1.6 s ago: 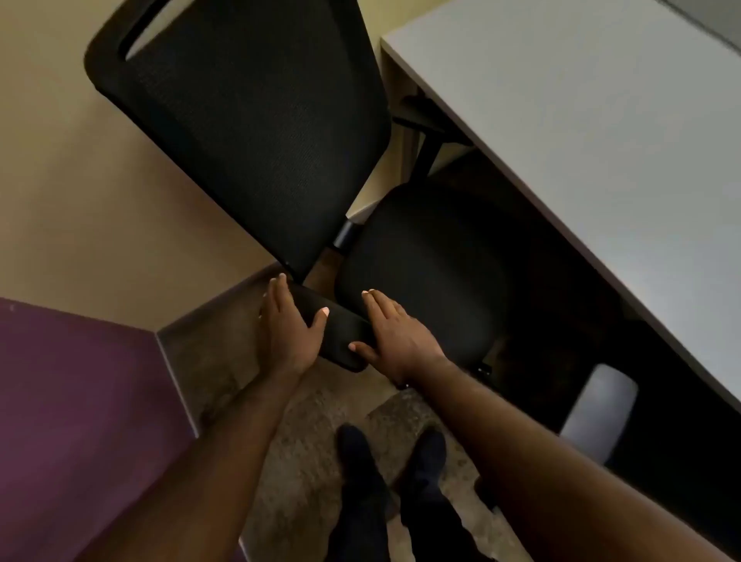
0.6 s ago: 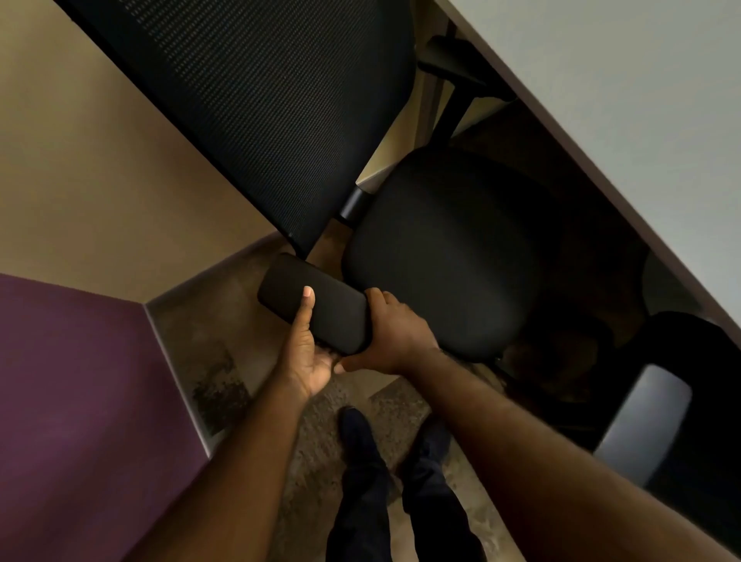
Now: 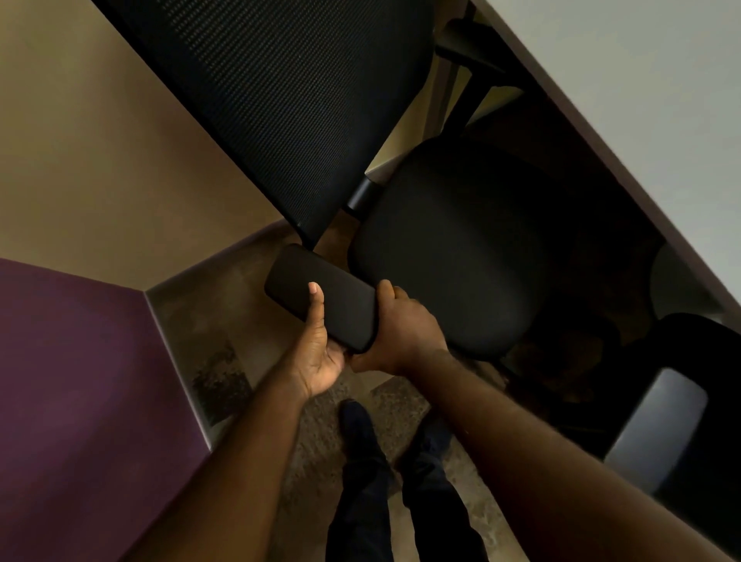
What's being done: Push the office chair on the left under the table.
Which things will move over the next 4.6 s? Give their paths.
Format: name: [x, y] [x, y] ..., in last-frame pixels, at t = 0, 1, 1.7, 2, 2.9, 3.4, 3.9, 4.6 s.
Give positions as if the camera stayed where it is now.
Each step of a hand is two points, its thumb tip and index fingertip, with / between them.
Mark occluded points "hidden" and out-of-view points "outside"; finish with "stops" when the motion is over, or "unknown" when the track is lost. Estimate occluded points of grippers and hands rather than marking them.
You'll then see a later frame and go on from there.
black mesh-back office chair: [373, 191] [372, 199] [372, 199] [375, 200] [381, 209] [381, 206] [369, 230] [369, 230]
left hand: [314, 288]/[356, 300] [333, 294]/[356, 302] [339, 300]/[359, 312] [336, 320]/[347, 331] [389, 349]/[384, 337] [384, 361]/[378, 355] [256, 292]/[271, 281] outside
right hand: [342, 360]/[373, 295] [356, 352]/[378, 301] [359, 358]/[385, 303] [387, 368]/[403, 305] [450, 377]/[450, 310] [491, 362]/[488, 303] [472, 294]/[518, 227] outside

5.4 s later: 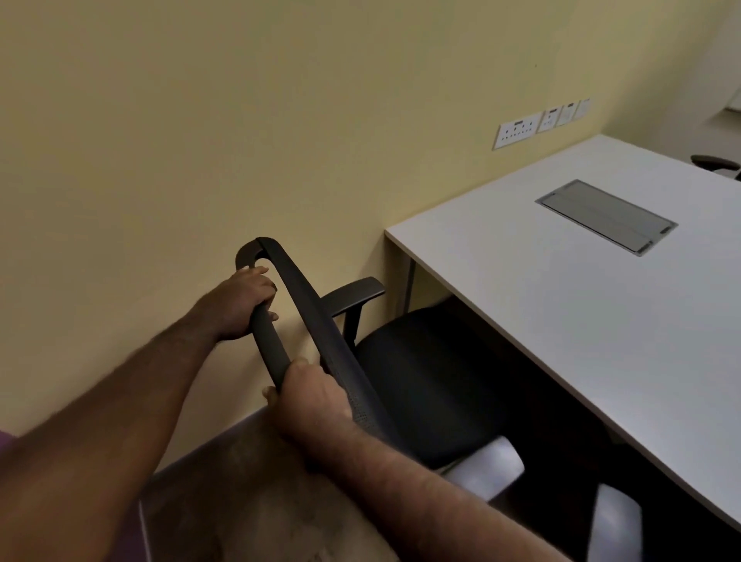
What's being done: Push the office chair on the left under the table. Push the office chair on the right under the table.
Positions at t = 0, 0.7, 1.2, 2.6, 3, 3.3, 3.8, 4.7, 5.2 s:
black mesh-back office chair: [370, 388] [416, 357] [420, 342] [464, 335] [463, 333] [460, 333] [457, 333] [475, 348] [475, 348]
left hand: [274, 319]/[261, 313] [345, 293]/[332, 291] [393, 269]/[380, 269] [445, 252]/[448, 252] [442, 251]/[448, 248] [439, 251]/[443, 247] [434, 250]/[439, 246] [504, 279]/[513, 205] [699, 314]/[701, 216]
right hand: [268, 387]/[287, 381] [368, 351]/[373, 352] [422, 325]/[427, 328] [499, 297]/[512, 298] [500, 294]/[513, 296] [496, 291]/[507, 292] [497, 290]/[507, 292] [560, 265]/[625, 222] outside

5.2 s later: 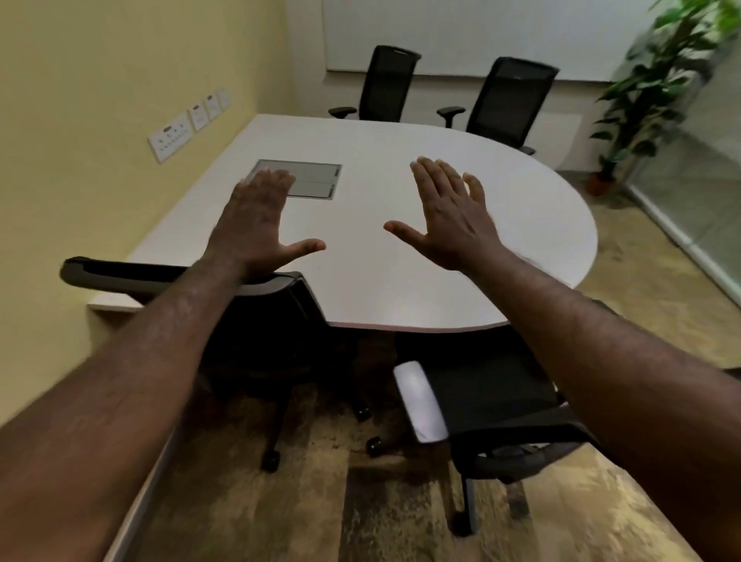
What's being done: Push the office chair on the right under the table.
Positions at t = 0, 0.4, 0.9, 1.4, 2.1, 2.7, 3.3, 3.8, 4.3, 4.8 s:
black mesh-back office chair: [504, 417] [504, 417] [504, 417] [504, 417] [504, 417] [502, 427] [503, 436] [500, 435] [506, 429] [513, 413]
left hand: [320, 242]/[284, 174] [495, 242]/[465, 174] [682, 259]/[652, 195] [675, 260]/[643, 219] [644, 313]/[599, 288] [635, 343]/[591, 335] [616, 352]/[575, 345] [609, 361]/[578, 356] [610, 362]/[585, 356] [622, 328]/[573, 312]
right hand: [390, 220]/[419, 163] [595, 212]/[634, 157] outside outside [643, 292]/[641, 273] [598, 317]/[595, 321] [583, 329]/[581, 328] [579, 337]/[579, 337] [580, 338]/[579, 339] [606, 309]/[597, 284]

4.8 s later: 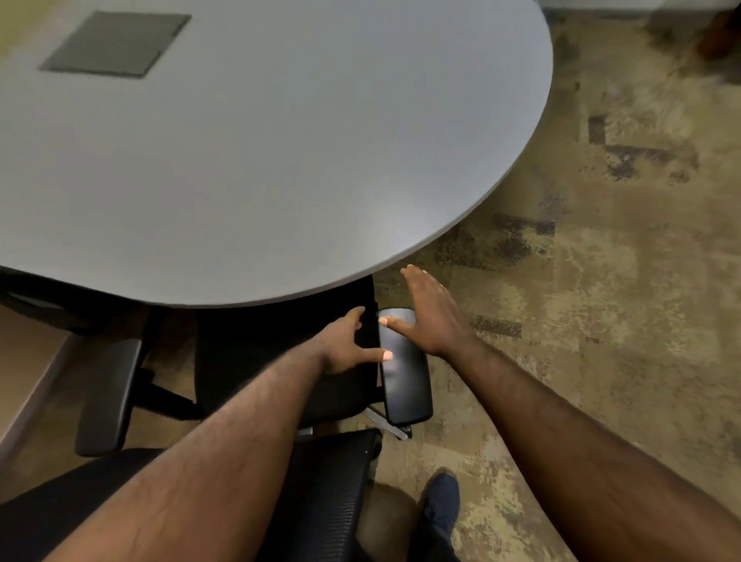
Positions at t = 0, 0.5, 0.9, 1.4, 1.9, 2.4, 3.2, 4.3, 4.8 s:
black mesh-back office chair: [295, 423] [295, 423] [295, 423] [295, 423] [279, 416] [283, 371] [308, 326] [292, 313] [294, 318]
left hand: [393, 354]/[360, 305] [254, 331]/[239, 240] outside/[10, 352] outside outside outside [12, 468]/outside outside outside
right hand: [381, 317]/[405, 265] [271, 283]/[317, 193] [68, 467]/[169, 289] outside outside outside [135, 435]/[249, 401] [98, 389]/[208, 357] [117, 412]/[229, 360]

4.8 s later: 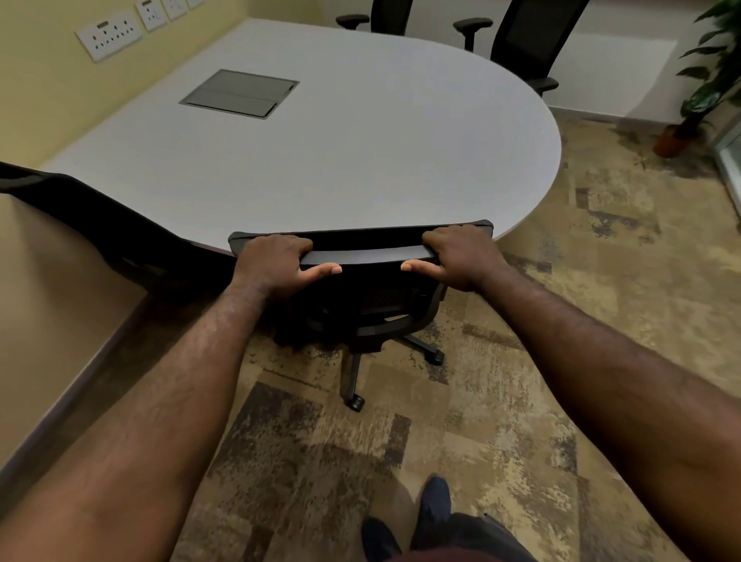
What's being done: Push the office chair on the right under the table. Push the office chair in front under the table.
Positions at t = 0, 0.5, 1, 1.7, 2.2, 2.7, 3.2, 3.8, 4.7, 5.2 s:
left hand: [339, 264]/[294, 266] [336, 256]/[308, 240] [389, 205]/[365, 165] [608, 119]/[572, 84] [629, 94]/[605, 63] [630, 64]/[611, 27] [666, 58]/[638, 30] [658, 41]/[624, 24] [667, 4]/outside outside
right hand: [404, 262]/[437, 256] [420, 261]/[439, 226] [491, 215]/[521, 157] [719, 145]/outside [730, 114]/outside [717, 74]/outside [727, 55]/[740, 22] [700, 33]/[706, 7] outside outside

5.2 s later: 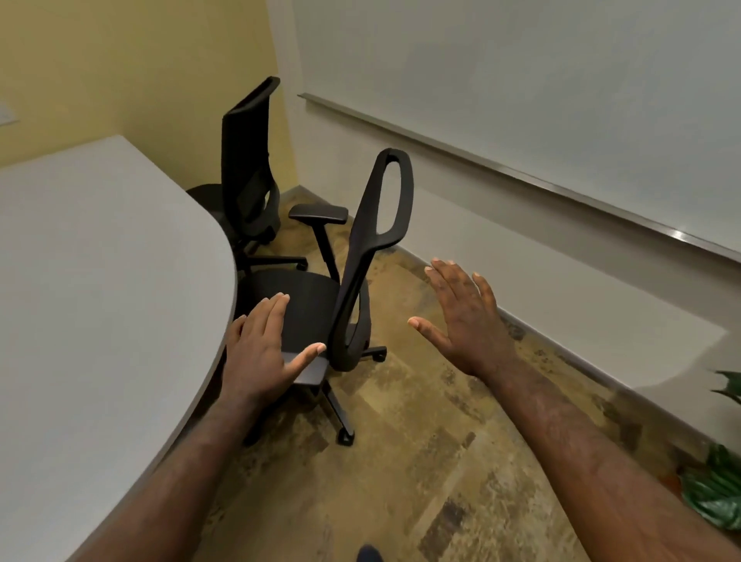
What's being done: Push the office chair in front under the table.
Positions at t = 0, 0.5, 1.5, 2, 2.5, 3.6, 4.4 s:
left hand: [319, 340]/[285, 296] [382, 239]/[337, 218] [362, 143]/[317, 138] [358, 115]/[317, 117] [334, 127]/[301, 131] [319, 196]/[314, 221] [333, 199]/[308, 227]
right hand: [414, 315]/[430, 267] [459, 214]/[458, 183] [414, 126]/[403, 107] [389, 107]/[370, 94] [348, 125]/[326, 115] [300, 209]/[297, 208] [303, 219]/[301, 226]

